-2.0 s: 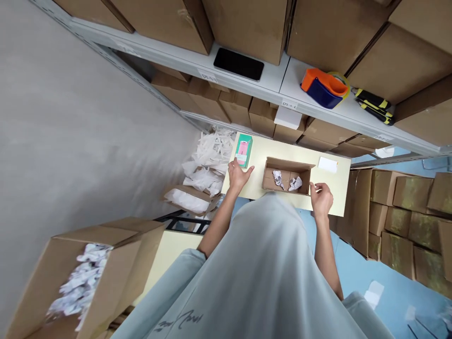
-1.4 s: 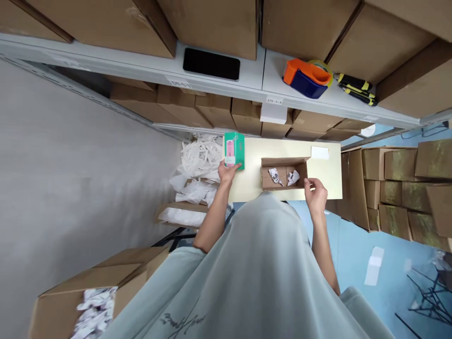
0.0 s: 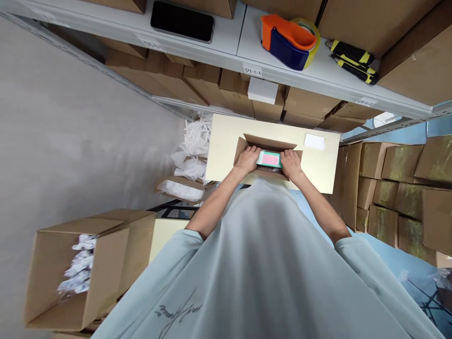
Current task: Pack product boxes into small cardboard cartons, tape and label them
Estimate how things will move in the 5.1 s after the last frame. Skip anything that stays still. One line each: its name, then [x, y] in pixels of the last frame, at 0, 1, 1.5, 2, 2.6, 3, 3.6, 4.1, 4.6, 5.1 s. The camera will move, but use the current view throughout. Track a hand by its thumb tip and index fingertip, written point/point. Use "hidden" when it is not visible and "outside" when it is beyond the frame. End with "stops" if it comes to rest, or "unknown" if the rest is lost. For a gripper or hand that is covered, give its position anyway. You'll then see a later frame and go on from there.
green and pink product box: [269, 159] [272, 160] [226, 204] [147, 286] [120, 293] stops
small cardboard carton: [269, 158] [268, 158] [227, 196] [152, 273] [134, 279] [139, 277] stops
crumpled white paper wad: hidden hidden hidden hidden hidden hidden [46, 280] [116, 284] [117, 283] hidden
crumpled white paper wad: hidden hidden hidden hidden hidden hidden hidden hidden [67, 257] [67, 314]
left hand: [252, 162]/[260, 153] [240, 162]/[240, 162] [197, 217]/[197, 216] [134, 316]/[136, 315] [120, 321]/[117, 323] [88, 316]/[65, 326] [83, 325]/[73, 321] [86, 325]/[74, 321] [90, 322]/[74, 320] [89, 321]/[74, 319]
right hand: [284, 164]/[281, 156] [287, 168]/[290, 171] [253, 199]/[253, 200] [165, 260]/[172, 256] [122, 274]/[131, 270] [69, 269]/[70, 263] [32, 299]/[49, 288] [104, 294]/[114, 286] [74, 259]/[64, 254] [72, 317]/[65, 313]

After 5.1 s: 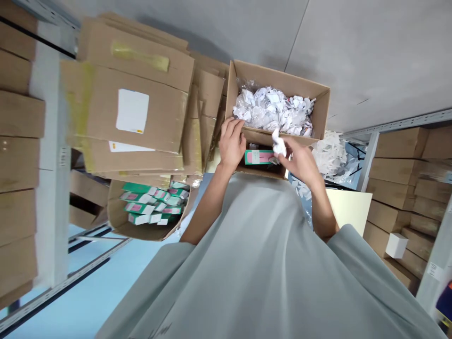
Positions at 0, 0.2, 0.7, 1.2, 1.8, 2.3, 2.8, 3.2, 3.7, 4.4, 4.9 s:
green and pink product box: [261, 157] [261, 157] [264, 161] [273, 194] [327, 251] [353, 262] [357, 258] hidden hidden hidden hidden
small cardboard carton: [261, 158] [261, 158] [261, 159] [275, 188] [328, 247] [348, 256] [352, 254] [348, 253] [345, 250] [348, 258] [352, 256]
crumpled white paper wad: [279, 145] [265, 156] [277, 170] [281, 209] [324, 265] [346, 271] hidden hidden hidden hidden hidden
left hand: [243, 135]/[246, 121] [244, 135]/[246, 121] [239, 158]/[233, 152] [247, 184]/[247, 183] [321, 232]/[320, 231] [350, 244]/[350, 243] [353, 249]/[367, 237] [352, 243]/[352, 241] [348, 238]/[349, 230] [349, 243]/[354, 240] [431, 289]/[442, 296]
right hand: [278, 151]/[276, 139] [266, 165]/[265, 153] [282, 173]/[286, 174] [293, 215]/[291, 216] [327, 277]/[322, 277] [347, 280]/[343, 277] [351, 271]/[359, 275] [353, 273]/[350, 270] [351, 269]/[349, 269] [351, 274]/[350, 274] [438, 293]/[445, 294]

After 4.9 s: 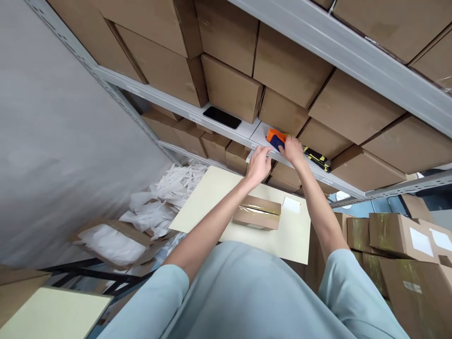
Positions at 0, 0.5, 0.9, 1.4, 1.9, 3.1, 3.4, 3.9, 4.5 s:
orange and blue tape dispenser: [278, 140] [279, 152] [267, 203] [259, 218] [267, 220] [262, 228] [263, 214] [257, 206] [256, 207]
left hand: [266, 160]/[272, 152] [257, 178]/[266, 168] [255, 218]/[258, 213] [250, 213]/[251, 202] [252, 225]/[251, 223] [238, 218]/[237, 223] [232, 206]/[231, 208] [234, 206]/[234, 209] [239, 208]/[237, 210]
right hand: [281, 148]/[284, 142] [273, 159]/[276, 157] [259, 211]/[257, 208] [251, 233]/[255, 223] [265, 236]/[264, 231] [264, 246]/[270, 243] [267, 224]/[273, 225] [257, 213]/[267, 219] [254, 211]/[267, 217]

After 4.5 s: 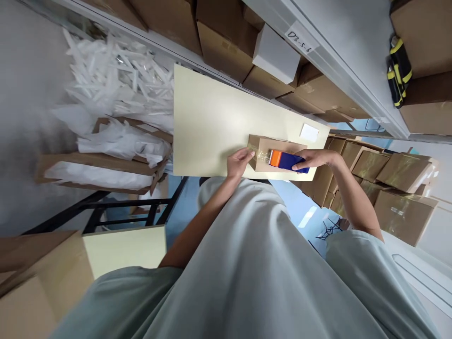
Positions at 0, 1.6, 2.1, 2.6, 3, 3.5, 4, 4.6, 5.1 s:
small cardboard carton: [272, 153] [283, 157] [300, 165] [309, 173] [305, 165] [284, 156] [282, 155] [276, 146] [262, 145]
orange and blue tape dispenser: [288, 161] [313, 165] [325, 152] [378, 47] [372, 47] stops
left hand: [255, 150]/[250, 149] [276, 168]/[264, 138] [299, 169]/[292, 137] [349, 117]/[375, 75] [290, 144]/[282, 125] [279, 156]/[256, 140] [262, 149]/[255, 142] [250, 162]/[248, 157] [242, 163]/[239, 153]
right hand: [291, 172]/[299, 171] [307, 174]/[309, 170] [326, 160]/[323, 154] [370, 76]/[367, 60] [350, 105]/[375, 73] [293, 155]/[299, 145] [300, 157]/[295, 150] [294, 160]/[292, 157] [279, 166]/[279, 165]

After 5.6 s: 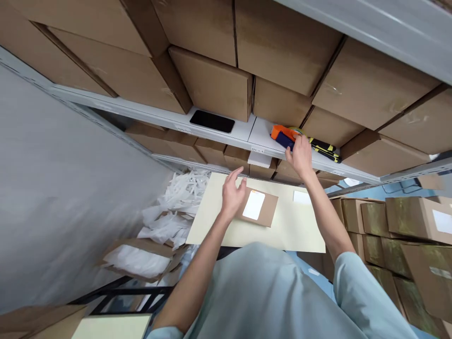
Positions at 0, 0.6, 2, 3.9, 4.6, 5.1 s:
orange and blue tape dispenser: [285, 137] [286, 161] [312, 265] [290, 230] [302, 230] [294, 205]
left hand: [244, 179]/[244, 169] [261, 199]/[263, 191] [320, 294]/[314, 289] unknown
right hand: [288, 149]/[290, 138] [276, 170]/[283, 165] [320, 287]/[314, 277] [287, 240]/[285, 239] [301, 235]/[298, 237] [297, 205]/[298, 214]

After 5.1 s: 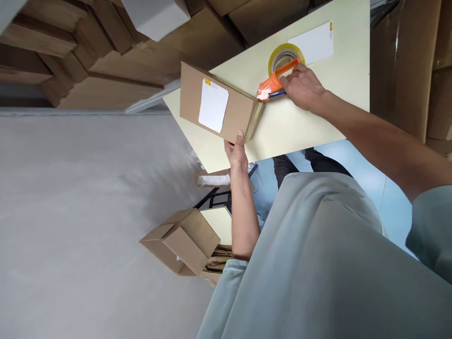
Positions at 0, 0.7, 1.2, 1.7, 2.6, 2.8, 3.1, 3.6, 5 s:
small cardboard carton: [219, 105] [212, 124] [213, 122] [210, 123] [218, 130] [217, 131] [220, 132] [216, 136] [209, 140]
orange and blue tape dispenser: [281, 75] [252, 144] [292, 112] [260, 86] [297, 99] [284, 90] [275, 99] [270, 114] hidden
left hand: [240, 128]/[233, 126] [235, 120]/[215, 110] [232, 123]/[211, 112] [211, 99]/[196, 97] [220, 102]/[210, 99] [221, 103]/[206, 97] [235, 116]/[213, 97] [243, 119]/[222, 96] [223, 129]/[222, 112]
right hand: [287, 72]/[295, 93] [255, 154]/[248, 154] [298, 120]/[288, 114] [259, 98]/[264, 99] [304, 110]/[298, 106] [288, 101]/[285, 101] [277, 108]/[276, 109] [268, 124]/[270, 119] [212, 92]/[233, 50]

